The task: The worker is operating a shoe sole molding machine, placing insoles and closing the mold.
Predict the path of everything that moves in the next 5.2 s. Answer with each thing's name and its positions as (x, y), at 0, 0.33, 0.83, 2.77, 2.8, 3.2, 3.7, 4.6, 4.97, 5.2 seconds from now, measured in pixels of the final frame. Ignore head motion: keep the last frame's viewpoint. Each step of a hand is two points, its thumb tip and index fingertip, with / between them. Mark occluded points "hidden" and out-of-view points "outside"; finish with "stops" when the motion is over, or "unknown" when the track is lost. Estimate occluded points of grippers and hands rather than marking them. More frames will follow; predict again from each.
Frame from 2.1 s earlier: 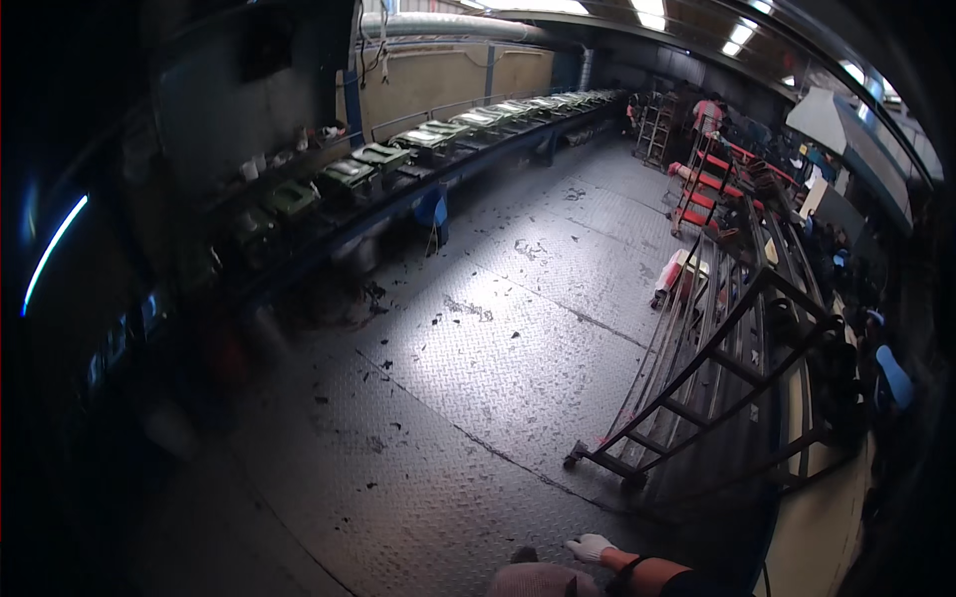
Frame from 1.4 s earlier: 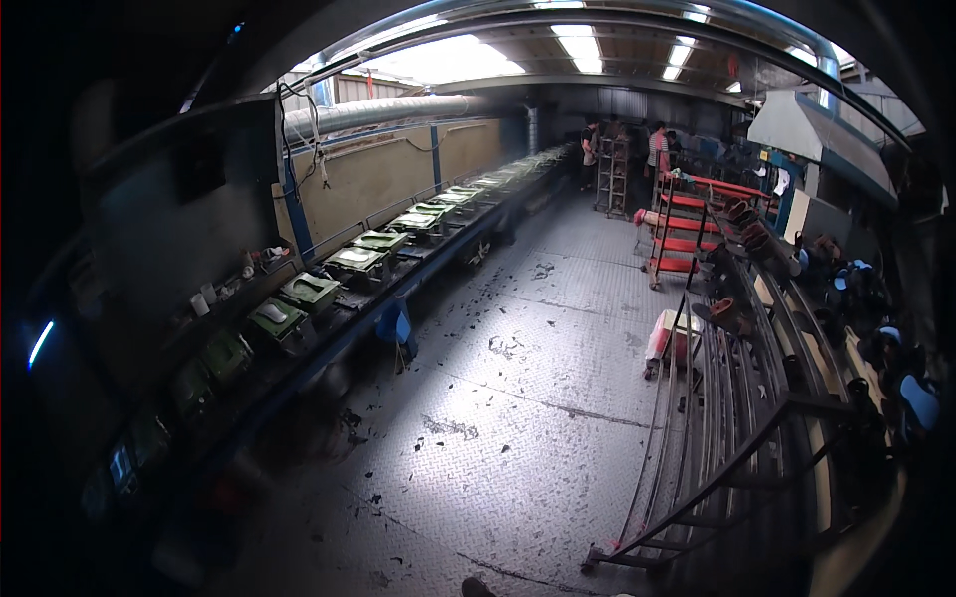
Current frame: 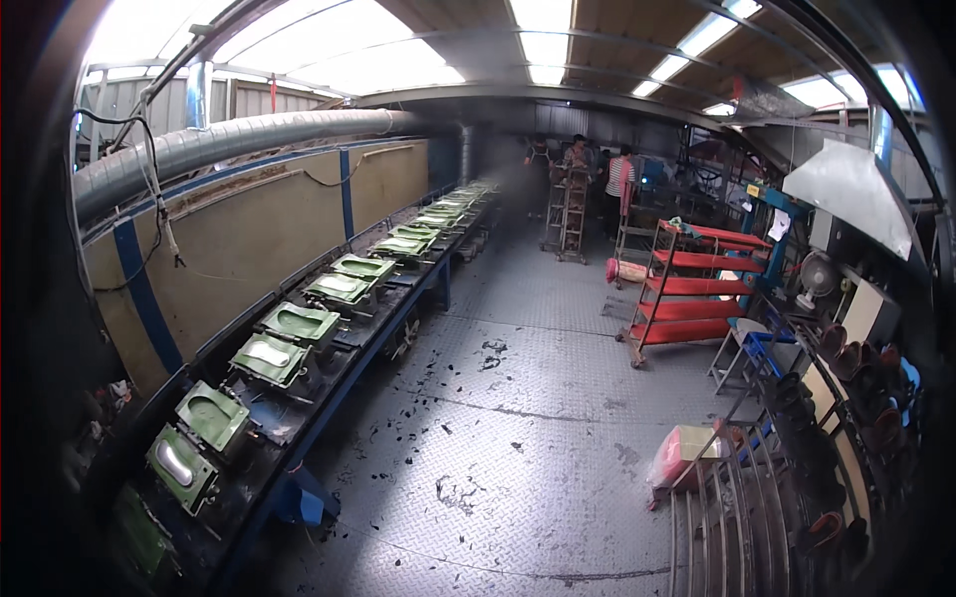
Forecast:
left hand: outside (391, 505)/(385, 506) (410, 462)/(415, 468) (479, 259)/(474, 264) (481, 255)/(477, 260) (485, 244)/(482, 248) (484, 245)/(484, 247) (493, 221)/(491, 224) (493, 218)/(494, 220) (500, 210)/(499, 213)
right hand: outside (581, 573)/(583, 580) (559, 418)/(564, 426) (544, 283)/(547, 289) (543, 282)/(546, 289) (543, 274)/(545, 279) (544, 243)/(545, 247) (538, 239)/(540, 241) (540, 218)/(542, 222) (538, 225)/(540, 227)

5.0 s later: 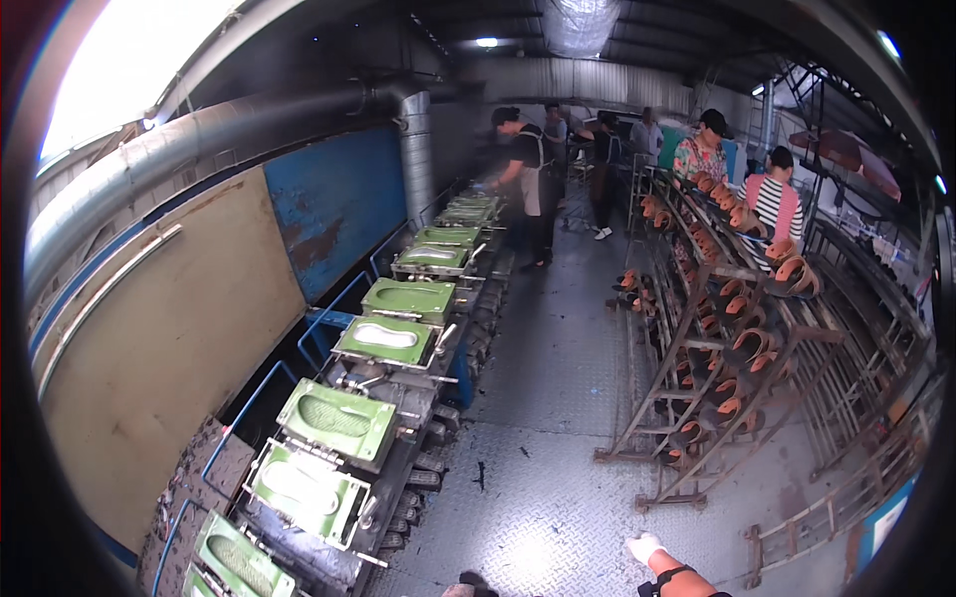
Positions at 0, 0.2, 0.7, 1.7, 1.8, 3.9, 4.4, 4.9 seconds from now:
left hand: outside (449, 555)/(448, 549) (506, 435)/(502, 436) (502, 391)/(499, 392) (503, 386)/(500, 388) (528, 270)/(528, 271) (519, 224)/(515, 229) (511, 203)/(505, 208)
right hand: (625, 542)/(631, 544) (611, 554)/(619, 553) (610, 539)/(612, 538) (623, 394)/(625, 400) (623, 399)/(626, 405) (594, 293)/(597, 302) (565, 259)/(569, 263) (515, 201)/(518, 202)

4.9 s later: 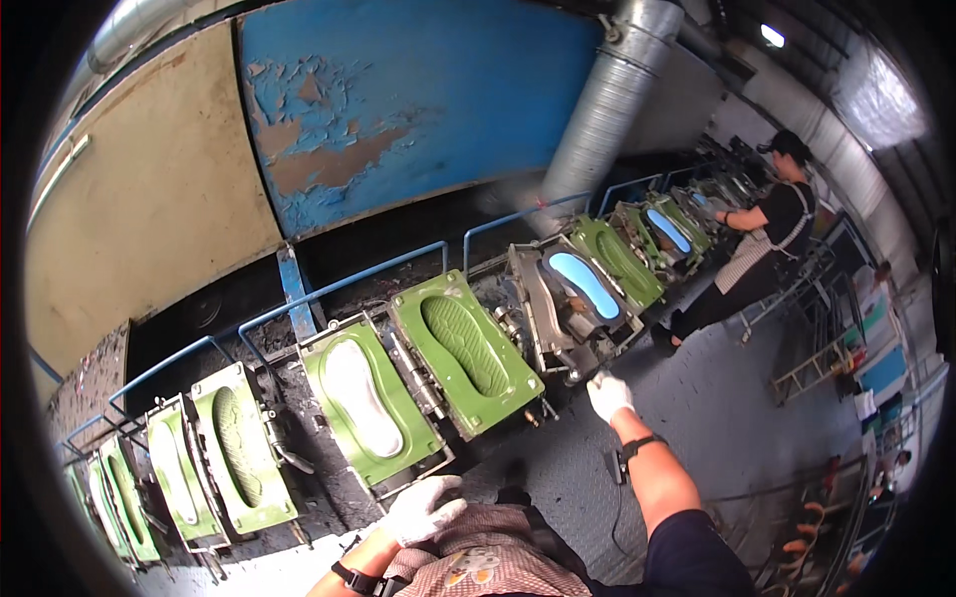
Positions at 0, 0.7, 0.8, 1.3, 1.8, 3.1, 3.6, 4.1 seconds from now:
gray hinged mold frame: (538, 310) (529, 306) (524, 312) (565, 307) (579, 295) stops
left hand: (465, 509)/(459, 484) (562, 353)/(522, 344) (549, 362)/(512, 360) (595, 350)/(556, 350) (602, 331)/(598, 311) (611, 331)/(605, 319) (613, 337)/(617, 310) (490, 319)/(508, 321)
right hand: (590, 384)/(597, 385) (554, 283)/(552, 278) (551, 284)/(550, 280) (602, 231)/(599, 215) (616, 320)/(606, 308) (548, 277)/(543, 267) (630, 372)/(635, 380) (638, 362)/(635, 358)

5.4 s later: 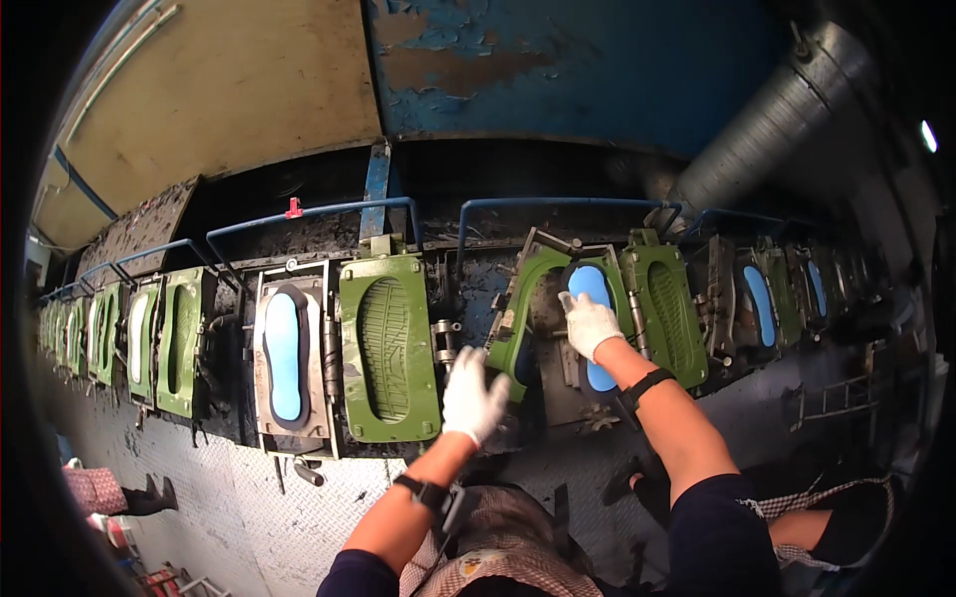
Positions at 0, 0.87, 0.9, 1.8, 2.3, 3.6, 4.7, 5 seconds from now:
green hinged mold frame: (520, 321) (591, 333) stops
blue insole: (595, 325) (603, 327) (604, 327) (600, 318) (588, 323) (573, 335) (601, 335) (637, 323)
left hand: (503, 377)/(477, 350) (590, 402)/(555, 363) (590, 401)/(569, 357) (602, 401)/(600, 378) (598, 403)/(601, 381) (472, 313)/(472, 318) (604, 297)/(588, 272) (727, 356)/(708, 334)
right hand: (575, 318)/(569, 298) (595, 368)/(590, 339) (602, 380)/(596, 351) (607, 379)/(600, 364) (559, 296)/(568, 280) (616, 423)/(616, 421) (743, 328)/(743, 315) (737, 294)/(735, 290)

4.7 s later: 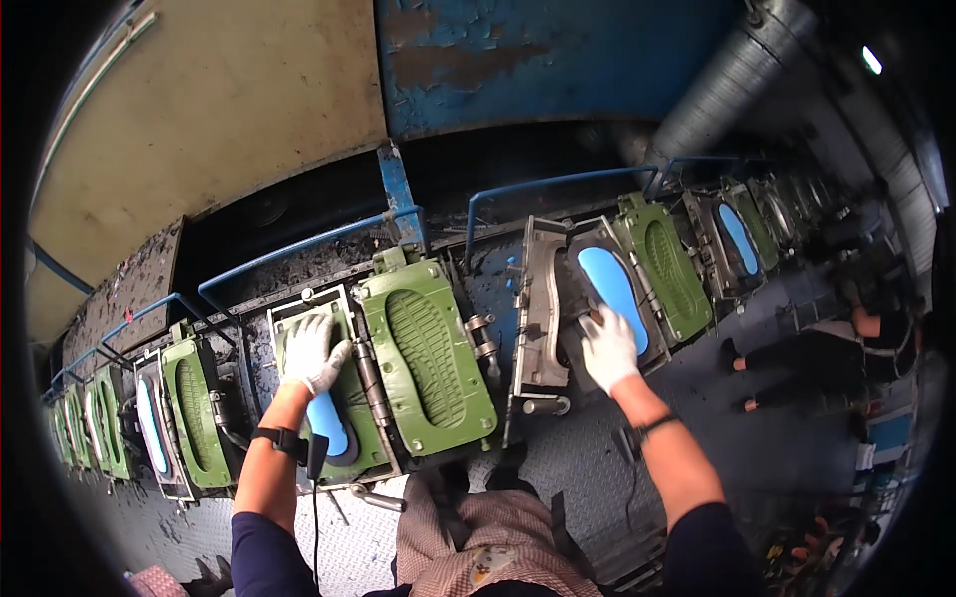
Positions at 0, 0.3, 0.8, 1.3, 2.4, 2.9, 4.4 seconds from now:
gray hinged mold frame: (544, 313) (536, 311) (592, 314) (602, 308) stops
blue insole: (614, 298) (609, 300) (628, 303) (612, 305) (610, 302) (599, 311) (599, 311)
left hand: (343, 345)/(328, 319) (542, 389)/(510, 363) (576, 355)/(564, 359) (631, 372)/(631, 348) (636, 372)/(652, 333) (476, 309)/(492, 315) (739, 304)/(719, 287)
right hand: (586, 338)/(586, 319) (583, 288)/(585, 281) (635, 243)/(628, 234) (605, 309)/(596, 287) (646, 414)/(642, 425) (671, 371)/(662, 367) (719, 238)/(718, 235)

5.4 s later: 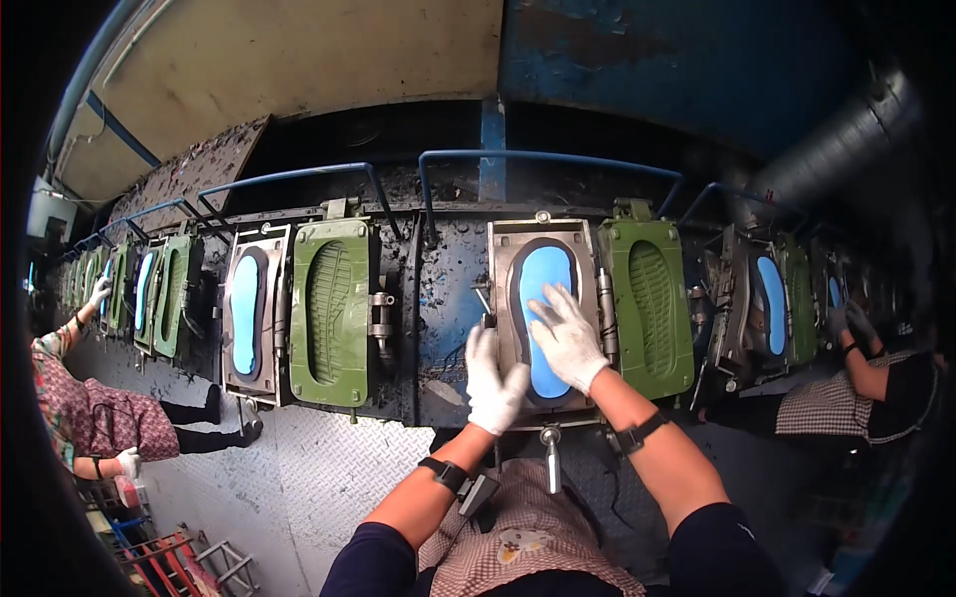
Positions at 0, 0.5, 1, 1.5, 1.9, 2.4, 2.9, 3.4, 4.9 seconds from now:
blue insole: (772, 304) (772, 304) (772, 304) (772, 304) (772, 304) (772, 304) (772, 304) (763, 304) (747, 306)
left hand: (537, 372)/(516, 339) (549, 401)/(560, 373) (554, 396)/(565, 373) (555, 406)/(588, 355) (464, 277)/(485, 293) (561, 396)/(569, 370) (576, 308)/(563, 268) (655, 303)/(647, 269) (768, 355)/(770, 345)
right hand: (543, 323)/(543, 300) (521, 275)/(540, 248) (565, 276)/(586, 256) (554, 469)/(574, 466) (599, 408)/(596, 402) (572, 390)/(579, 394) (683, 435)/(680, 434) (763, 315)/(766, 305) (776, 350)/(775, 344)

